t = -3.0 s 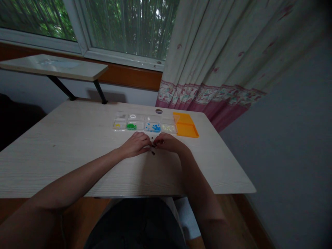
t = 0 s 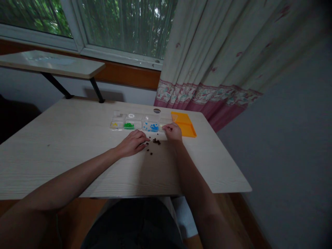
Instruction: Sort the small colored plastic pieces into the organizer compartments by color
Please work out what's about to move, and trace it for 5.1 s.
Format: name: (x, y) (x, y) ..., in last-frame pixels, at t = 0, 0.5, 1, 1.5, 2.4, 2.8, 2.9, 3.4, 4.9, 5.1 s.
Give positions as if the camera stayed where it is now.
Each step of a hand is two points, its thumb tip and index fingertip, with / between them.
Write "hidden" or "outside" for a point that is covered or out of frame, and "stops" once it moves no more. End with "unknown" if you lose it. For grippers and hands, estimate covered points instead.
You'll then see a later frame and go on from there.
pile of small brown plastic pieces: (155, 142) (154, 142) (154, 142) (151, 141) (148, 141) (147, 141) (147, 141) (146, 141) (143, 140) (143, 141)
left hand: (147, 146)/(151, 142) (148, 158)/(154, 156) (147, 151)/(151, 150) (145, 144)/(148, 143) (144, 141)/(147, 140) (143, 141)/(147, 140) (143, 141)/(147, 140) (143, 141)/(146, 140) (131, 135)/(137, 133) (135, 136)/(142, 134)
right hand: (164, 127)/(163, 128) (169, 126)/(168, 125) (156, 138)/(155, 138) (156, 138)/(153, 138) (156, 141)/(153, 142) (154, 142)/(153, 143) (155, 141)/(153, 143) (154, 141)/(152, 142) (159, 140)/(155, 137) (152, 140)/(148, 138)

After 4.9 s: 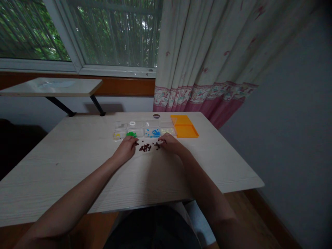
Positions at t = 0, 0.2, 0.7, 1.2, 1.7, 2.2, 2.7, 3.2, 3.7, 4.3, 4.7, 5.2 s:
left hand: (134, 144)/(140, 141) (138, 144)/(145, 141) (142, 146)/(149, 143) (147, 154)/(148, 143) (147, 152)/(148, 143) (150, 154)/(151, 144) (144, 153)/(147, 144) (142, 151)/(144, 146) (143, 150)/(143, 149) (144, 149)/(146, 146) stops
right hand: (162, 144)/(158, 142) (155, 146)/(151, 144) (157, 144)/(153, 144) (162, 149)/(159, 146) (159, 151)/(155, 146) (156, 149)/(153, 148) (155, 149)/(153, 143) (154, 146)/(152, 145) (153, 150)/(151, 148) (152, 146)/(151, 147) (149, 146)/(147, 147) (148, 143)/(149, 147)

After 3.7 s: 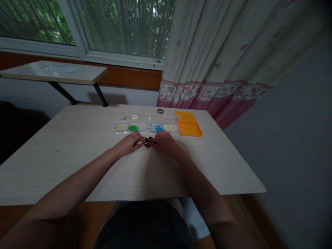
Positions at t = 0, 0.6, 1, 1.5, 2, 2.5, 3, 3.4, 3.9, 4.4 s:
right hand: (154, 145)/(152, 143) (154, 141)/(152, 142) (150, 141)/(149, 142) (150, 138)/(150, 141) (187, 125)/(186, 127) (174, 125)/(173, 126) (151, 140)/(151, 142) (149, 143)/(147, 142) (147, 140)/(148, 142) (147, 139)/(147, 142)

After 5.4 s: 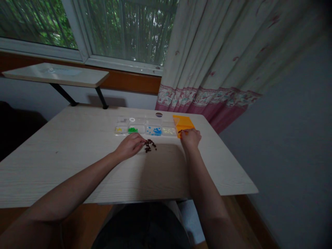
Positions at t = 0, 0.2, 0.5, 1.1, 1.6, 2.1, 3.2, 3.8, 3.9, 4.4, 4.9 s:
small brown plastic piece: hidden hidden hidden hidden hidden hidden hidden (151, 136) (159, 132) (183, 132) (183, 133)
left hand: (144, 144)/(146, 143) (143, 144)/(146, 143) (146, 149)/(147, 146) (148, 151)/(147, 148) (144, 146)/(144, 145) (144, 146)/(144, 146) (144, 139)/(141, 143) (142, 136)/(140, 141) (141, 136)/(140, 141) (142, 138)/(140, 143) (142, 142)/(141, 143)
right hand: (183, 131)/(184, 131) (185, 131)/(185, 130) (181, 128)/(179, 127) (162, 133)/(159, 132) (150, 151)/(148, 144) (151, 146)/(148, 143) (146, 142)/(144, 140) (153, 137)/(153, 136) (161, 132)/(161, 132) (187, 131)/(188, 131) (185, 126)/(183, 128)

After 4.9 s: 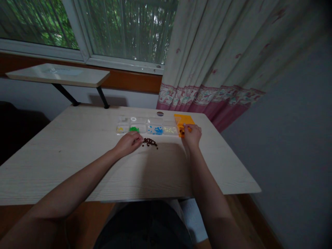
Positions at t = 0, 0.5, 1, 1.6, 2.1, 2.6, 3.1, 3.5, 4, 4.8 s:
small brown plastic piece: hidden hidden hidden hidden hidden hidden (172, 124) (184, 129) hidden hidden
left hand: (143, 141)/(142, 143) (145, 145)/(144, 145) (144, 138)/(143, 141) (144, 137)/(144, 141) (145, 137)/(145, 141) (145, 138)/(147, 141) (144, 137)/(147, 137) (143, 139)/(146, 138) (145, 144)/(144, 140) (145, 143)/(144, 143)
right hand: (186, 125)/(184, 126) (155, 136)/(155, 137) (149, 143)/(147, 141) (146, 141)/(144, 139) (146, 141)/(146, 141) (148, 140)/(147, 139) (172, 127)/(170, 126) (187, 127)/(185, 128) (167, 130)/(165, 129) (152, 141)/(151, 140)

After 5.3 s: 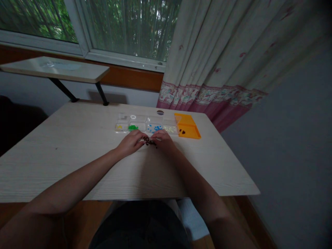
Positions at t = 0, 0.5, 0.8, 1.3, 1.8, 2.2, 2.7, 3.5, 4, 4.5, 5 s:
small brown plastic piece: hidden hidden hidden (165, 129) (183, 130) hidden hidden hidden hidden hidden hidden
left hand: (145, 141)/(148, 138) (146, 143)/(146, 141) (146, 143)/(145, 142) (145, 142)/(145, 142) (142, 140)/(141, 140) (140, 138)/(140, 140) (141, 144)/(140, 143) (144, 137)/(143, 141) (144, 137)/(143, 142) (143, 138)/(145, 136) (143, 139)/(145, 137)
right hand: (150, 138)/(150, 139) (148, 140)/(147, 142) (148, 140)/(147, 143) (165, 130)/(166, 129) (186, 126)/(183, 129) (184, 124)/(182, 125) (168, 128)/(166, 129) (147, 142)/(144, 139) (146, 142)/(145, 142) (188, 127)/(187, 128) (188, 125)/(186, 126)

